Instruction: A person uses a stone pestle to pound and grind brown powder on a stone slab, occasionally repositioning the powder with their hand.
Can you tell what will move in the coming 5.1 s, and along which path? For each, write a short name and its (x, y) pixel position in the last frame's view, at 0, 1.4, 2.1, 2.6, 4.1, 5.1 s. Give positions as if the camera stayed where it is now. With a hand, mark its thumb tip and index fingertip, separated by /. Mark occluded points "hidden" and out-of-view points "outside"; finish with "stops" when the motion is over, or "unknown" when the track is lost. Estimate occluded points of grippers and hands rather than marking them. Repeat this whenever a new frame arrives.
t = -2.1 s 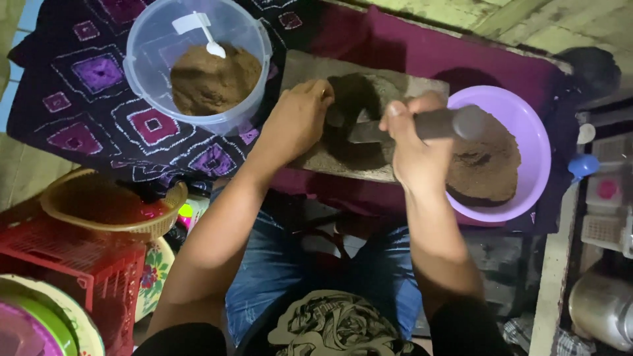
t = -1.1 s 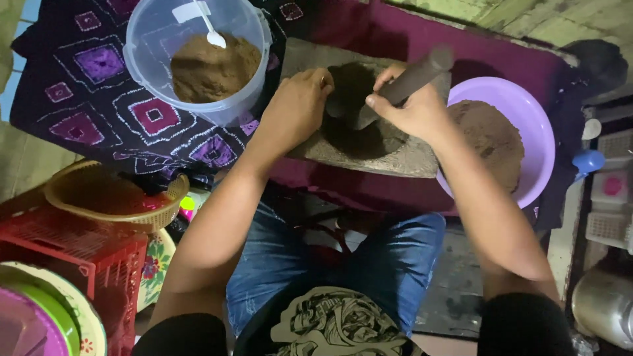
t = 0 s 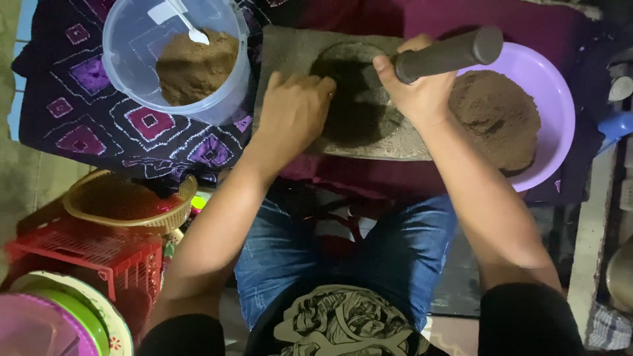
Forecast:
dark stone pestle: (427, 62) (424, 67) (433, 57) (448, 53) (423, 65) (434, 71)
left hand: (326, 91)/(324, 97) (318, 83)/(315, 99) (321, 87)/(324, 97) (317, 82)/(316, 100) (333, 99)/(331, 108) (337, 102)/(339, 107)
right hand: (377, 55)/(400, 65) (376, 62)/(397, 65) (388, 48)/(409, 64) (400, 43)/(418, 58) (377, 57)/(401, 67) (390, 57)/(411, 65)

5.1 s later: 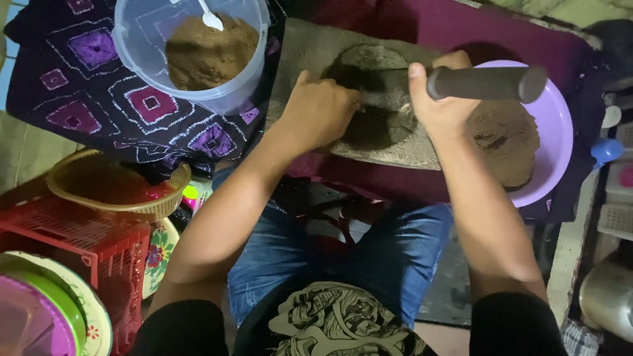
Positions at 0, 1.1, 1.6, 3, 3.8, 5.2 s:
dark stone pestle: (457, 83) (455, 81) (456, 82) (418, 72) (419, 95) (414, 100)
left hand: (354, 103)/(354, 109) (348, 93)/(349, 104) (343, 98)/(342, 104) (330, 79)/(332, 82) (331, 77)/(326, 76) (329, 73)/(326, 74)
right hand: (415, 65)/(434, 74) (409, 65)/(432, 81) (410, 66)/(432, 76) (380, 73)/(406, 89) (374, 90)/(394, 90) (374, 97)/(387, 94)

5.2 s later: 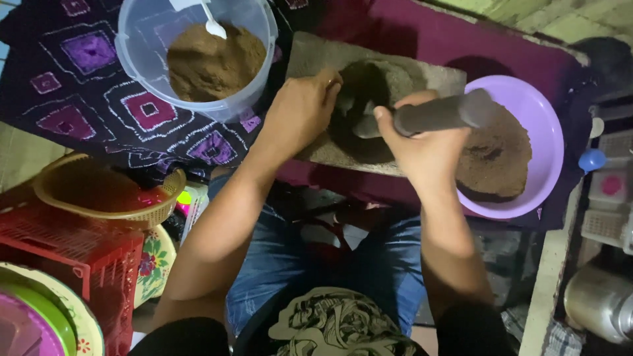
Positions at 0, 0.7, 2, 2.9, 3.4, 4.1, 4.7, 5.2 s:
dark stone pestle: (423, 118) (421, 109) (425, 124) (410, 124) (406, 123) (425, 134) (408, 116) (402, 106)
left hand: (337, 87)/(334, 88) (338, 88)/(334, 89) (337, 87)/(333, 89) (335, 87)/(330, 89) (332, 86)/(323, 102) (331, 87)/(327, 91) stops
right hand: (383, 113)/(397, 111) (376, 108)/(387, 108) (376, 119)/(392, 117) (369, 123)/(377, 122) (364, 120)/(377, 120) (379, 124)/(398, 120) (368, 115)/(379, 108) (361, 109)/(372, 103)

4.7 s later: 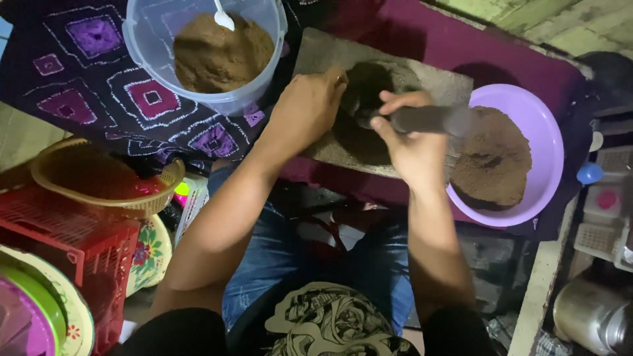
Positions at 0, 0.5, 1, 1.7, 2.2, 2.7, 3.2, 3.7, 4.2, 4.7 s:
dark stone pestle: (415, 120) (410, 109) (411, 116) (421, 124) (420, 123) (416, 116) (427, 112) (440, 118) (437, 145) (433, 143)
right hand: (375, 116)/(388, 110) (369, 109)/(381, 104) (368, 119)/(379, 115) (380, 121)/(394, 119) (376, 126)/(390, 120) (370, 123)/(383, 117) (401, 103)/(407, 101) (416, 101)/(423, 114) (420, 118)/(433, 130) (415, 115)/(422, 141)

